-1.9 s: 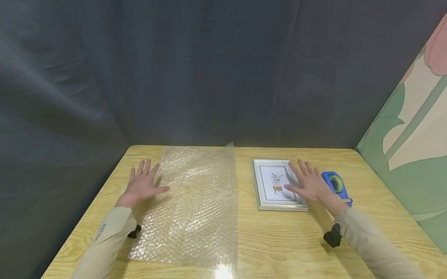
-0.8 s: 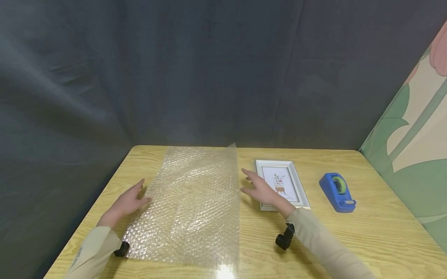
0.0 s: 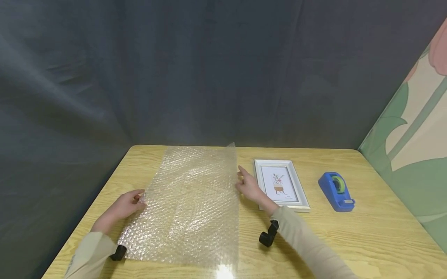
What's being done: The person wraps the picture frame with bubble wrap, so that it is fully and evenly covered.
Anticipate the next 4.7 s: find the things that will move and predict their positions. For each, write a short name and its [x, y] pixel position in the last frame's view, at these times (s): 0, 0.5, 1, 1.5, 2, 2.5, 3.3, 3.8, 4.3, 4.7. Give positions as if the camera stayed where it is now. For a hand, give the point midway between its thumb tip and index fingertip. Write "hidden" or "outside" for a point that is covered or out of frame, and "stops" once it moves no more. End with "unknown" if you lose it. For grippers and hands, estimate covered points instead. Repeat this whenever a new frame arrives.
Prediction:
left hand: [151, 197] [151, 195] [155, 188] [147, 196] [140, 211] [138, 211] [133, 219] [132, 220] [132, 221] [132, 215]
right hand: [243, 175] [242, 173] [247, 179] [248, 172] [248, 166] [248, 164] [248, 162] stops

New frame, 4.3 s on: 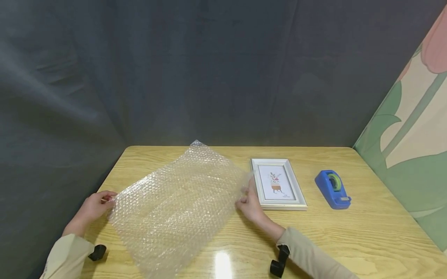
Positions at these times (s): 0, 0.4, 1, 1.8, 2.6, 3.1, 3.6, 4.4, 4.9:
white picture frame: [277, 183] [277, 183] [277, 183] [279, 190] [282, 202] [283, 203] [287, 193] [238, 167] [206, 174]
left hand: [120, 199] [121, 194] [227, 179] [268, 204] [268, 210] [268, 206] [271, 194] [220, 172] [188, 179]
right hand: [250, 190] [252, 188] [290, 179] [306, 194] [310, 204] [311, 205] [317, 196] [267, 166] [237, 175]

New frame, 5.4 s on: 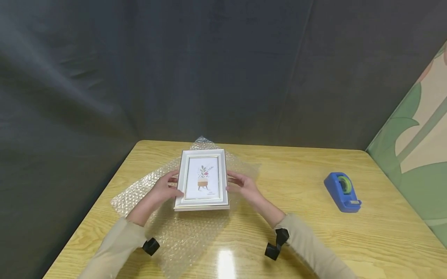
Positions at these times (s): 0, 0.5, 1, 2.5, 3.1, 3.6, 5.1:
white picture frame: [203, 178] [196, 183] [194, 188] [196, 187] [196, 187] [196, 187] [192, 187]
left hand: [186, 182] [179, 187] [179, 192] [180, 199] [179, 195] [181, 190] [177, 177]
right hand: [231, 180] [222, 185] [220, 190] [219, 202] [214, 210] [201, 246] [196, 197]

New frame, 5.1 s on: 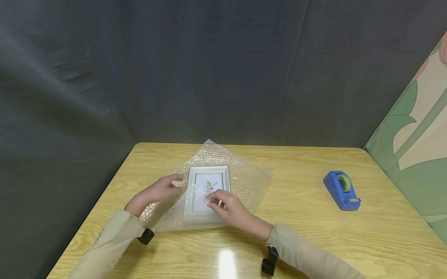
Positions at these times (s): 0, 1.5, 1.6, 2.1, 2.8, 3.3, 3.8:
clear bubble wrap sheet: [200, 194] [202, 193] [202, 193] [203, 193] [209, 197] stops
left hand: [189, 182] [196, 188] [197, 189] [197, 189] [202, 193] stops
right hand: [212, 203] [218, 193] [218, 193] [227, 191] [236, 197] [238, 164] [239, 156]

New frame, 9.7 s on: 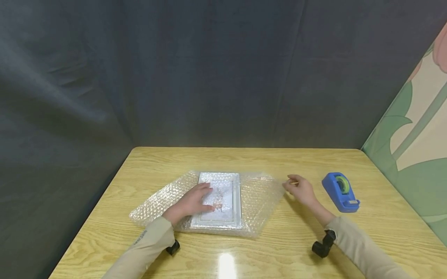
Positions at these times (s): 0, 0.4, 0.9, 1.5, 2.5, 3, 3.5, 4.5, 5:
right hand: [291, 179] [290, 183] [280, 187] [264, 180] [230, 186] [224, 193] [221, 197] [232, 186] [229, 182]

